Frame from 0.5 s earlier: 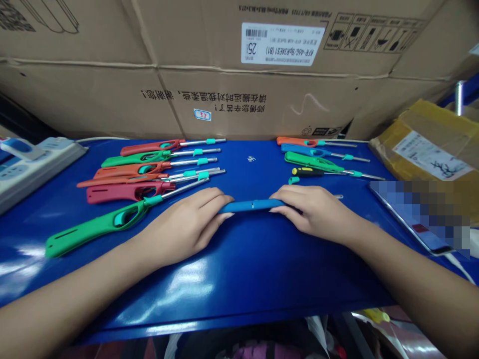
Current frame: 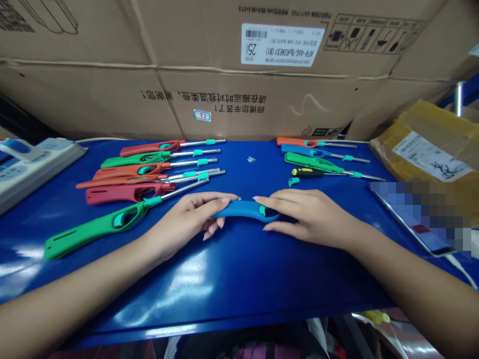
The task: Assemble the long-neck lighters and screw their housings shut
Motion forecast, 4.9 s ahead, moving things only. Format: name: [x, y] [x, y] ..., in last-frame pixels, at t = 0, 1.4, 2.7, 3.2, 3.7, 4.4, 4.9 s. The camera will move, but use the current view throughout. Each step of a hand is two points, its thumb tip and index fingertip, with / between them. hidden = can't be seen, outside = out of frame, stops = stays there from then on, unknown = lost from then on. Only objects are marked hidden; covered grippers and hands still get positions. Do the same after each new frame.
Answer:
blue long-neck lighter: [248, 209] [240, 191] [250, 212] [242, 211] [229, 204] [223, 195] [226, 196]
small teal plastic collar: [293, 182] [293, 182] [293, 182] [294, 179] [301, 168] [348, 143] [341, 144]
left hand: [235, 199]/[241, 199] [222, 189]/[221, 185] [230, 220]/[233, 206] [219, 222]/[221, 208] [231, 215]/[231, 203] [222, 192]/[226, 208] [223, 193]/[228, 210]
right hand: [268, 228]/[255, 199] [276, 202]/[271, 199] [305, 184]/[294, 178] [294, 182]/[291, 179] [294, 168]/[292, 166] [338, 135]/[327, 150] [329, 140]/[319, 160]

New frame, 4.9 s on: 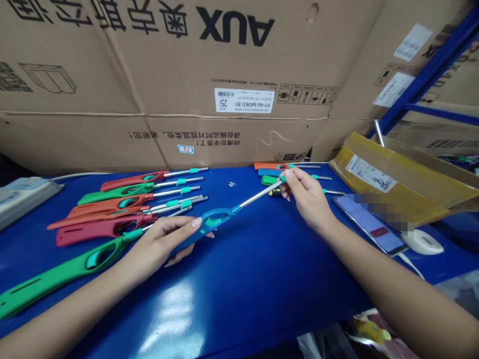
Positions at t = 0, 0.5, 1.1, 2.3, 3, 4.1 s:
blue long-neck lighter: [207, 222] [222, 234] [223, 240] [223, 241] [239, 245] [247, 246]
small teal plastic collar: [284, 177] [246, 218] [248, 221] [251, 231] [266, 236] hidden
black and yellow screwdriver: hidden hidden hidden [277, 192] [263, 193] [264, 201]
left hand: [204, 221]/[211, 236] [220, 230]/[226, 255] [223, 238]/[226, 265] [198, 257]/[204, 243] [215, 258]/[221, 241] [223, 249]/[227, 250]
right hand: [285, 170]/[284, 184] [247, 215]/[252, 221] [247, 223]/[247, 225] [275, 195]/[270, 191] [255, 201]/[261, 192] [267, 186]/[265, 189]

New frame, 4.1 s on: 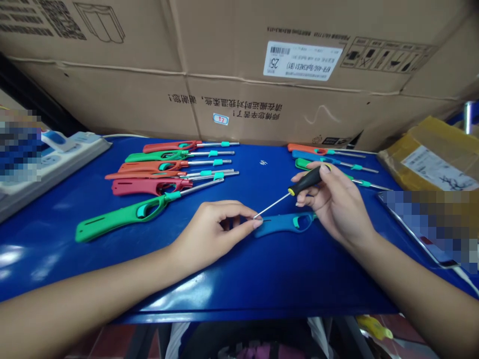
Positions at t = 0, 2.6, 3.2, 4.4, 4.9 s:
black and yellow screwdriver: [304, 182] [310, 201] [303, 201] [311, 205] [305, 204]
left hand: [260, 222]/[262, 224] [262, 239]/[268, 221] stops
right hand: [317, 165]/[310, 169] [306, 206]/[310, 183] [303, 212]/[307, 176] [296, 201]/[299, 184] [302, 205]/[303, 169]

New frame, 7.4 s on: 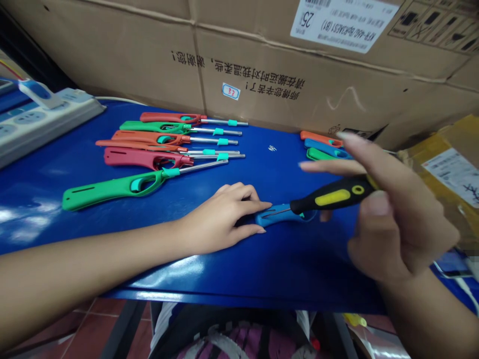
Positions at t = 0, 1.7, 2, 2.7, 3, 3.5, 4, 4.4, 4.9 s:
black and yellow screwdriver: [332, 195] [336, 218] [338, 215] [334, 207] [332, 204] [326, 196] [316, 189] [315, 184] [309, 184]
right hand: [346, 195]/[348, 136] [333, 235]/[317, 200] [342, 232]/[321, 193] unknown

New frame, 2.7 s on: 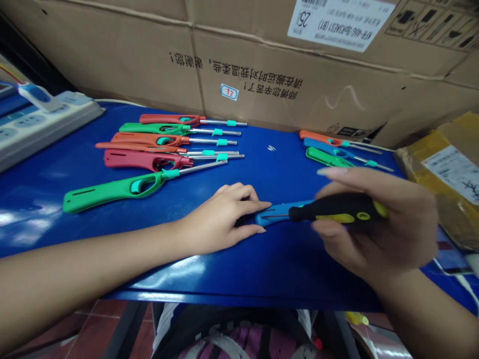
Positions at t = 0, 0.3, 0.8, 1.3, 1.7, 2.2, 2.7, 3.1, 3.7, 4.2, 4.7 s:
black and yellow screwdriver: [332, 206] [331, 203] [324, 195] [314, 188] [314, 183] [308, 183] [309, 179] [309, 180] [316, 196] [312, 190] [321, 199]

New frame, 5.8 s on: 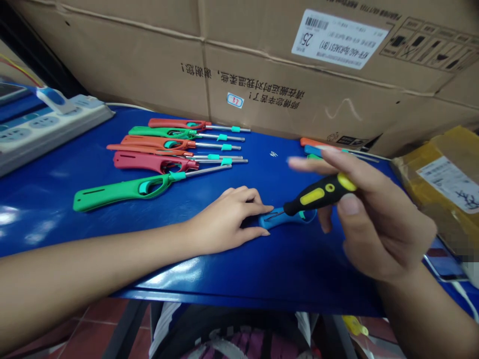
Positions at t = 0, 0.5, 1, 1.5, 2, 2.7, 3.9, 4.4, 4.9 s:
blue long-neck lighter: [281, 216] [280, 217] [275, 217] [280, 217] [279, 218] [293, 211] hidden hidden [295, 144]
black and yellow screwdriver: [317, 195] [315, 194] [312, 207] [320, 197] [321, 195] [347, 155] [332, 155] [335, 150] [346, 152]
left hand: [270, 234]/[275, 214] [269, 235]/[275, 214] [269, 234]/[275, 214] [269, 234]/[274, 218] [267, 233]/[275, 213] [282, 225]/[279, 212] unknown
right hand: [329, 205]/[325, 155] [334, 206]/[326, 162] [320, 213]/[304, 174] [297, 205]/[313, 165] [298, 205]/[308, 183] [339, 167]/[343, 151] [333, 164]/[329, 155] [334, 164]/[331, 154] [341, 162]/[339, 155]

